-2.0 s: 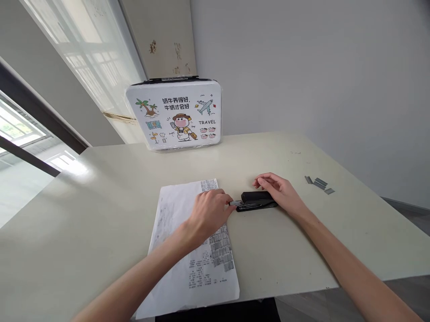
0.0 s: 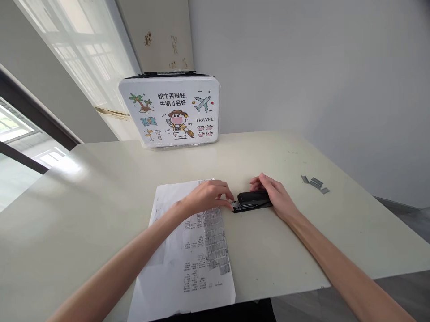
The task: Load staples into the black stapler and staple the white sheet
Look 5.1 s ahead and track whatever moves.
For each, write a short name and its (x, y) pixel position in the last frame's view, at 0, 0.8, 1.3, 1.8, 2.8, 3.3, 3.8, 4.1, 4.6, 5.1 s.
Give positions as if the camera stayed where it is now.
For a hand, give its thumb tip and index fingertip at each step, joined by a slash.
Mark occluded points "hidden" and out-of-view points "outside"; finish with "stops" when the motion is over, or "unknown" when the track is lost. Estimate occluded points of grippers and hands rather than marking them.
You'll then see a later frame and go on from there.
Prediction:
black stapler: (253, 201) (247, 211) (251, 220) (258, 224) (250, 228) (251, 228) (250, 229) (248, 229) (250, 229) (263, 223)
white printed sheet: (187, 243) (184, 244) (192, 232) (203, 219) (207, 212) (207, 212) (207, 212) (207, 212) (205, 213) (199, 219)
left hand: (236, 207)/(232, 203) outside/(200, 267) (177, 287)/(221, 270) (200, 263)/(235, 251) (219, 255)/(245, 244) (218, 254)/(244, 243) (220, 254)/(245, 243) (219, 253)/(245, 242) (218, 254)/(244, 243) (207, 272)/(217, 236)
right hand: (262, 174)/(252, 186) (249, 191)/(251, 205) (253, 198)/(255, 211) (252, 202)/(254, 215) (228, 202)/(227, 195) (230, 201)/(227, 196) (229, 202)/(227, 196) (228, 205)/(226, 197) (231, 200)/(225, 191) (263, 227)/(261, 220)

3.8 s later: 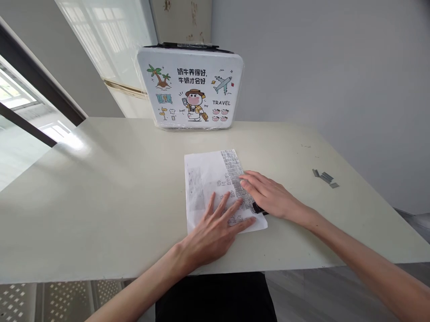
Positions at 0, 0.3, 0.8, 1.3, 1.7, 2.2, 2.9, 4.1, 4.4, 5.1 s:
black stapler: (261, 208) (258, 208) (261, 208) (273, 205) (290, 198) (290, 195) (222, 169) (222, 168) (214, 176) (226, 168)
white printed sheet: (220, 191) (219, 190) (219, 191) (214, 194) (217, 196) (267, 183) (279, 179) stops
left hand: (230, 228)/(255, 220) (229, 228)/(255, 220) (228, 228)/(254, 221) (219, 241)/(231, 211) (187, 229)/(197, 198) (253, 214)/(251, 188) (179, 152)/(182, 155) (180, 155)/(191, 160) (187, 160)/(198, 165) (207, 182)/(210, 163)
right hand: (243, 182)/(238, 178) (241, 185)/(237, 180) (246, 180)/(238, 173) (273, 208)/(270, 202) (289, 202)/(286, 194) (291, 197)/(285, 193) (219, 172)/(222, 167) (231, 174)/(224, 170) (226, 181)/(214, 185) (229, 172)/(230, 166)

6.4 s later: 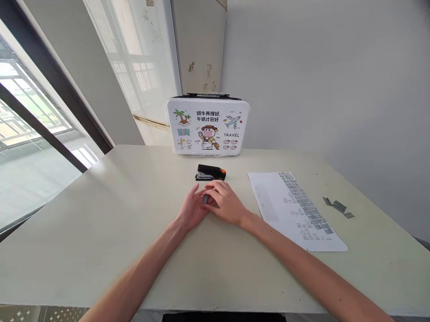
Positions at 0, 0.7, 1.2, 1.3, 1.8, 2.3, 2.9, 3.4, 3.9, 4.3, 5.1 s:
white printed sheet: (292, 207) (292, 207) (292, 207) (292, 207) (292, 207) (292, 207) (292, 208) (259, 234) (212, 231) (209, 229) (209, 229)
left hand: (201, 185)/(213, 189) (209, 185)/(217, 190) (211, 186)/(218, 190) (213, 186)/(218, 191) (215, 189)/(218, 192) (215, 190)/(219, 192) (216, 190)/(220, 193) (226, 203)/(226, 199) (203, 202)/(201, 190) (194, 195)/(189, 183) (180, 189)/(186, 181)
right hand: (203, 205)/(201, 197) (323, 202)/(326, 198) (316, 203)/(315, 196) (300, 202)/(297, 194) (275, 207)/(274, 192) (277, 206)/(273, 193) (277, 207)/(273, 194) (241, 232)/(241, 208) (269, 205)/(263, 205) (276, 189)/(271, 191) (277, 190)/(272, 192)

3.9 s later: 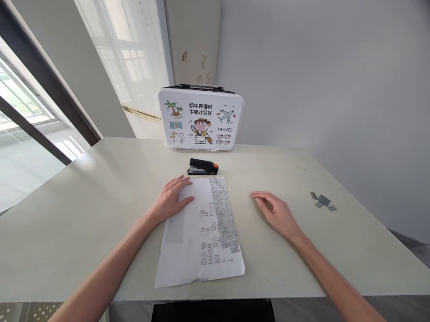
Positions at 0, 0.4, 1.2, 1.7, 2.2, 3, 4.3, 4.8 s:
black stapler: (203, 167) (203, 167) (203, 167) (203, 167) (203, 167) (203, 167) (199, 167) (263, 192)
left hand: (193, 197)/(192, 186) (184, 190)/(179, 179) (170, 184)/(176, 176) (175, 185)/(177, 177) (179, 188)/(177, 178) (184, 194)/(174, 176) (176, 185)/(176, 178) (181, 190)/(175, 177)
right hand: (258, 200)/(252, 199) (265, 184)/(261, 187) (266, 186)/(261, 188) (266, 185)/(262, 188) (302, 187)/(309, 179) (216, 167)/(211, 167) (195, 170)/(196, 162) (263, 195)/(259, 186)

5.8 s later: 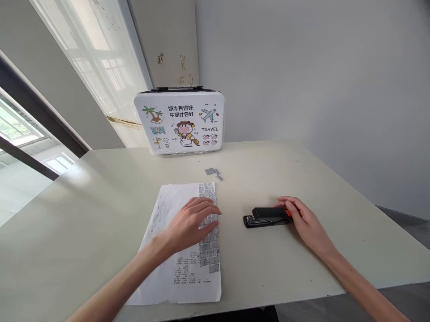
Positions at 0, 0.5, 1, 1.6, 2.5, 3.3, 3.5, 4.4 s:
short staple strip: (220, 177) (220, 177) (220, 177) (232, 184) (246, 218) (242, 218) (241, 218) hidden
left hand: (217, 222)/(222, 215) (251, 220)/(247, 218) (216, 180)/(220, 177) (231, 183)/(234, 186) (246, 220)/(249, 215) (245, 221)/(250, 215) (241, 222)/(242, 213) (257, 221)/(247, 216)
right hand: (288, 202)/(278, 202) (288, 205)/(276, 206) (273, 218)/(270, 208) (272, 217)/(269, 208) (272, 217)/(270, 208) (272, 217)/(270, 208) (273, 216)/(271, 207) (274, 220)/(269, 212)

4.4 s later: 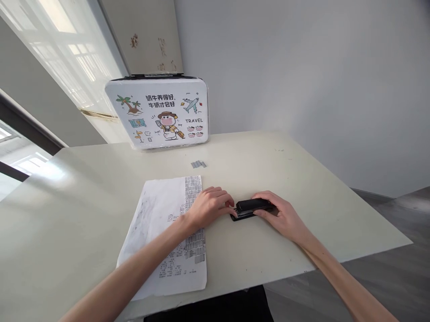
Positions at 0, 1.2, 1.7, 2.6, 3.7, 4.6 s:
black stapler: (253, 208) (251, 225) (256, 227) (246, 233) stops
white printed sheet: (165, 233) (178, 239) (193, 226) (202, 220) stops
left hand: (240, 212)/(231, 208) (168, 288)/(215, 266) (190, 270)/(231, 254) (206, 263)/(241, 248) (208, 260)/(242, 247) (213, 262)/(243, 249)
right hand: (256, 210)/(252, 202) (253, 227)/(250, 221) (255, 231)/(254, 223) (226, 208)/(220, 200) (221, 213)/(220, 202) (224, 210)/(221, 202)

